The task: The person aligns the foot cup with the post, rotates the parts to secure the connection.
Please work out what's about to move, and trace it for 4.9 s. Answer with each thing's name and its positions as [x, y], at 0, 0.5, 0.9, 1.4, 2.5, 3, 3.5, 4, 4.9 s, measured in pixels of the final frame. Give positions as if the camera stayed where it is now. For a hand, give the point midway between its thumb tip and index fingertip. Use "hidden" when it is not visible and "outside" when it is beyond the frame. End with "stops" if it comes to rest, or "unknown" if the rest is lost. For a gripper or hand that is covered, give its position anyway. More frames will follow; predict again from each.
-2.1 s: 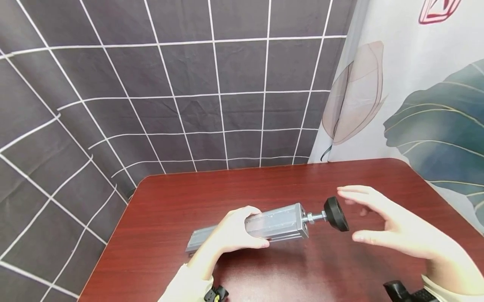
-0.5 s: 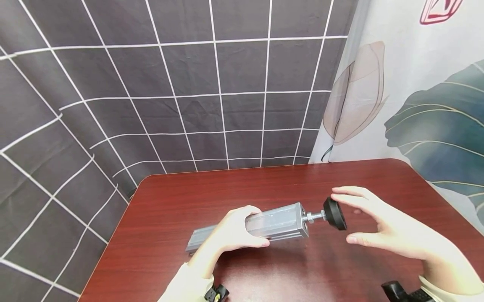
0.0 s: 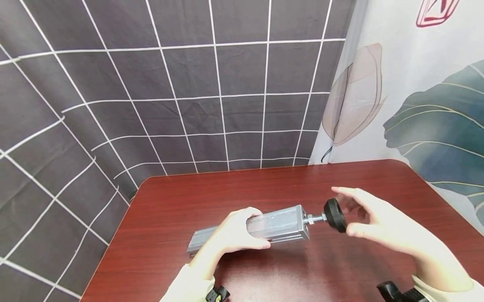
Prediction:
right hand: [342, 214] [344, 215] [344, 220] [345, 213] [345, 218] [347, 220] [349, 222] [347, 217] [343, 222]

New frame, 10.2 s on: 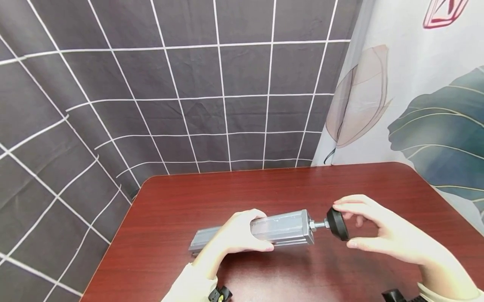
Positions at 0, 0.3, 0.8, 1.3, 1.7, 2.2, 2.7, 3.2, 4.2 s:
right hand: [347, 227] [345, 216] [342, 224] [345, 227] [345, 221] [343, 222] [343, 225] [345, 226] [339, 224]

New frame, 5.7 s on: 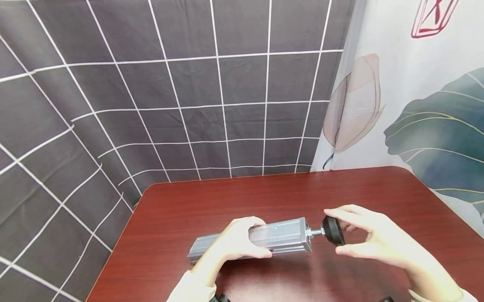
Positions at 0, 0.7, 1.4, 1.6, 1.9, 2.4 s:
black foot cup with threaded stem: [331, 231] [331, 228] [330, 226] [328, 228] [325, 230] [321, 234]

